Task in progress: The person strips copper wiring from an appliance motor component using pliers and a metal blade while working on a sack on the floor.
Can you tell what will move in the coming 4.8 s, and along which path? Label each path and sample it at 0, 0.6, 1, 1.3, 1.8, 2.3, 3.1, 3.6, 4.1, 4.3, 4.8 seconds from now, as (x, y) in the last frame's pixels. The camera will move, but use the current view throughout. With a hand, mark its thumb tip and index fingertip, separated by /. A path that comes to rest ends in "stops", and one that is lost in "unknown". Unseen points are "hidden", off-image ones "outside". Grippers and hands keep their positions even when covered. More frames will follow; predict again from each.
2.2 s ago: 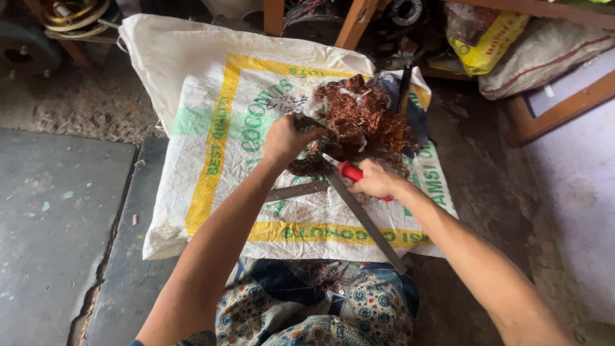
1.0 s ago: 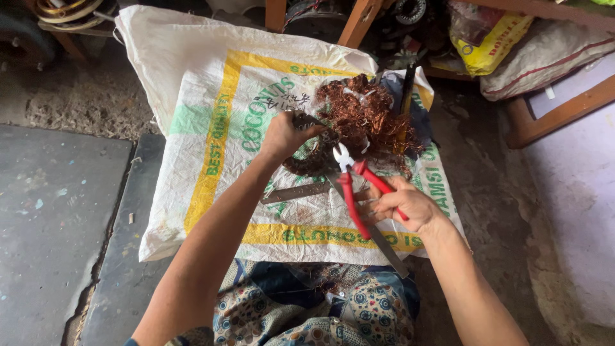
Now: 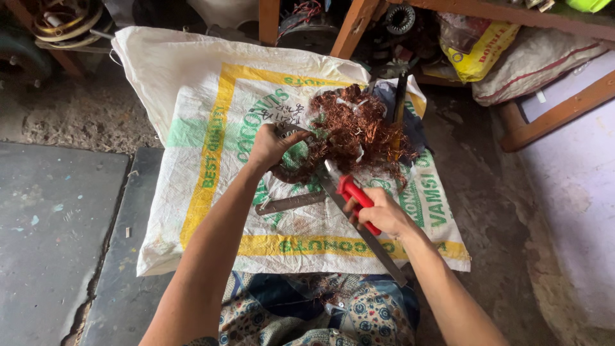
red-handled cutting pliers: (350, 190) (342, 187) (334, 188) (348, 187) (343, 186) (339, 186) (339, 182) (335, 181) (338, 185) (340, 185) (339, 176)
right hand: (361, 218)/(347, 206) (354, 210)/(345, 206) (357, 202)/(344, 202) (366, 212)/(353, 204) (363, 205)/(359, 195) (357, 207)/(354, 196) (354, 194)/(350, 192) (355, 202)/(352, 189) (359, 207)/(351, 199) (362, 207)/(353, 195) (355, 186)/(352, 179)

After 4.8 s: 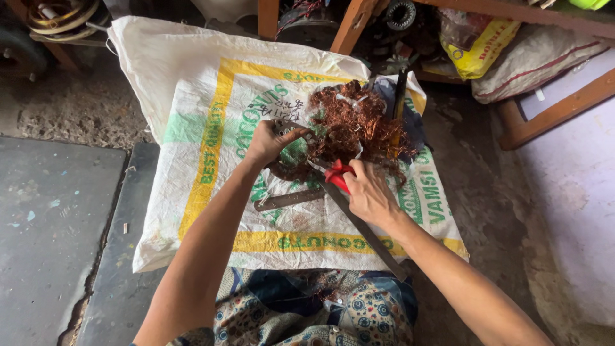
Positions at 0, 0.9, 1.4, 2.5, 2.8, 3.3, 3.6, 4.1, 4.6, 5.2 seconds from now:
red-handled cutting pliers: (338, 175) (342, 177) (337, 182) (332, 176) (334, 179) (324, 176) (332, 177) (332, 176) (334, 176) (334, 167)
right hand: (354, 184)/(352, 178) (329, 192)/(342, 196) (350, 203)/(348, 178) (348, 187)/(347, 189) (351, 201)/(344, 194) (341, 193)/(336, 187) (335, 190)/(345, 177) (326, 201)/(342, 185) (324, 200)/(348, 192) (350, 186)/(351, 183)

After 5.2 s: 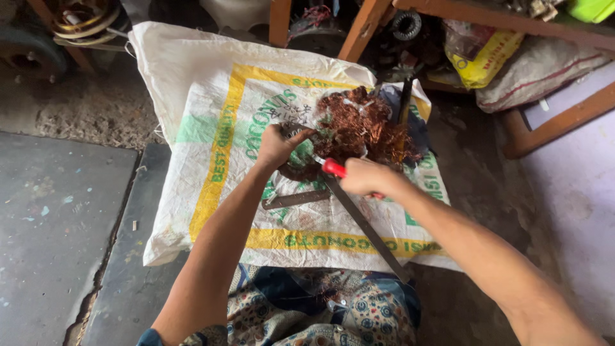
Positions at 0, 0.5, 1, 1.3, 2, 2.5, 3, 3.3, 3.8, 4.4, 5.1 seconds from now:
red-handled cutting pliers: (338, 170) (341, 177) (340, 182) (343, 180) (348, 182) (351, 185) (349, 181) (344, 177) (346, 182) stops
ring-shaped motor stator with copper windings: (303, 153) (300, 153) (302, 156) (308, 155) (317, 155) (321, 155) (314, 158) (314, 157) (308, 155) (310, 155) (316, 158)
left hand: (308, 136)/(295, 141) (308, 135)/(297, 138) (313, 141)/(296, 143) (322, 143)/(306, 143) (335, 143)/(314, 143) (337, 147)/(312, 149) (331, 145)/(309, 143) (333, 144)/(309, 142) (326, 144)/(312, 143) (328, 146)/(312, 142) (334, 147)/(316, 145)
right hand: (354, 188)/(355, 186) (358, 199)/(348, 190) (345, 203)/(338, 196) (357, 196)/(351, 195) (339, 197)/(362, 202) (337, 207)/(353, 199) (351, 200)/(359, 197) (361, 187)/(365, 187) (364, 200)/(353, 193) (349, 198)/(352, 198) (346, 199)/(360, 199)

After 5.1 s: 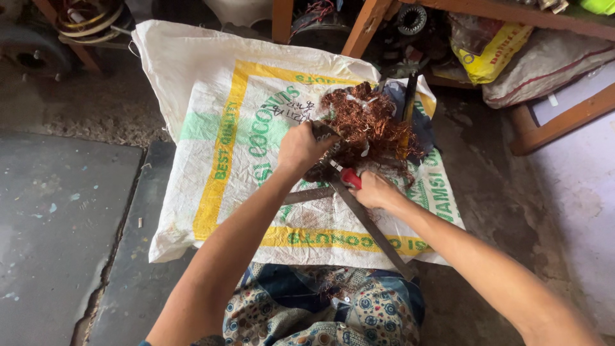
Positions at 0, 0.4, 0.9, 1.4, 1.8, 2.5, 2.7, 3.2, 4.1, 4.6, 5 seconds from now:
red-handled cutting pliers: (350, 178) (352, 180) (353, 178) (354, 179) (352, 180) (366, 193) (381, 175) (377, 191) (377, 191) (371, 190) (371, 193)
left hand: (338, 140)/(320, 138) (339, 139)/(315, 142) (341, 139)/(318, 138) (340, 139)/(320, 137) (339, 139)/(322, 137) (334, 139)/(318, 136) (331, 139)/(313, 139) (328, 133)/(301, 135) (348, 134)/(323, 137) (346, 136)/(318, 135) (343, 136)/(319, 136)
right hand: (350, 193)/(364, 193) (338, 204)/(368, 195) (338, 201)/(362, 196) (339, 203)/(360, 195) (341, 200)/(364, 197) (359, 199)/(364, 201) (378, 189)/(394, 192) (320, 163)/(334, 160) (332, 165)/(333, 170) (369, 189)/(378, 178) (371, 204)/(381, 192)

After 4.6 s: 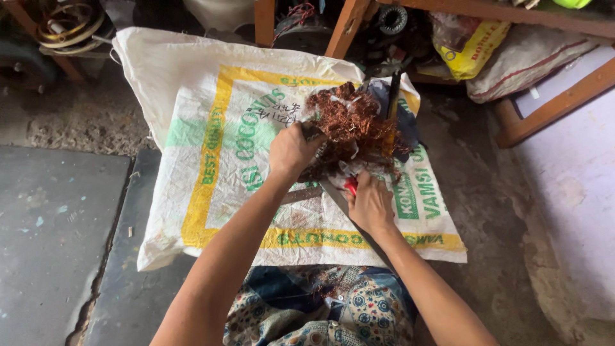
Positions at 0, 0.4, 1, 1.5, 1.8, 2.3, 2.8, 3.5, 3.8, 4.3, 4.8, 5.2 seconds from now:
red-handled cutting pliers: (356, 189) (356, 192) (369, 174) (344, 182) (344, 190) (343, 188) (342, 183) (335, 182) (329, 181) (332, 184) (343, 186) (342, 182)
left hand: (328, 137)/(300, 137) (324, 137)/(301, 138) (322, 139)/(295, 144) (320, 138)/(294, 141) (323, 141)/(299, 142) (325, 138)/(301, 140) (325, 141)/(299, 144) (325, 140)/(300, 144) (329, 145)/(304, 146) (326, 145)/(302, 147) (334, 147)/(318, 142) (329, 143)/(307, 140)
right hand: (354, 189)/(363, 177) (357, 203)/(366, 191) (389, 197)/(379, 175) (359, 203)/(352, 200) (362, 217)/(337, 204) (351, 214)/(327, 191) (358, 204)/(340, 196) (347, 204)/(346, 197) (341, 204)/(344, 199) (349, 199)/(346, 196) (354, 206)/(347, 205) (342, 195)/(349, 190)

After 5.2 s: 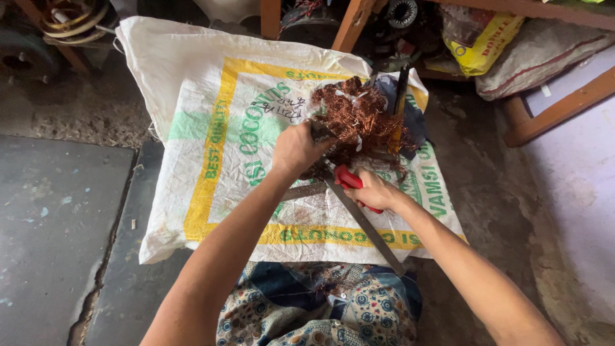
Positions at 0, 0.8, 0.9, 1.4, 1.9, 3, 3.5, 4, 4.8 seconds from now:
red-handled cutting pliers: (349, 180) (353, 185) (350, 188) (344, 180) (345, 178) (364, 188) (364, 187) (367, 204) (367, 204)
right hand: (349, 193)/(355, 187) (346, 185)/(348, 201) (348, 183)/(344, 201) (346, 196)/(356, 182) (338, 194)/(357, 201) (376, 217)/(362, 205) (375, 214)/(379, 197) (348, 176)/(331, 155) (344, 167)/(343, 162)

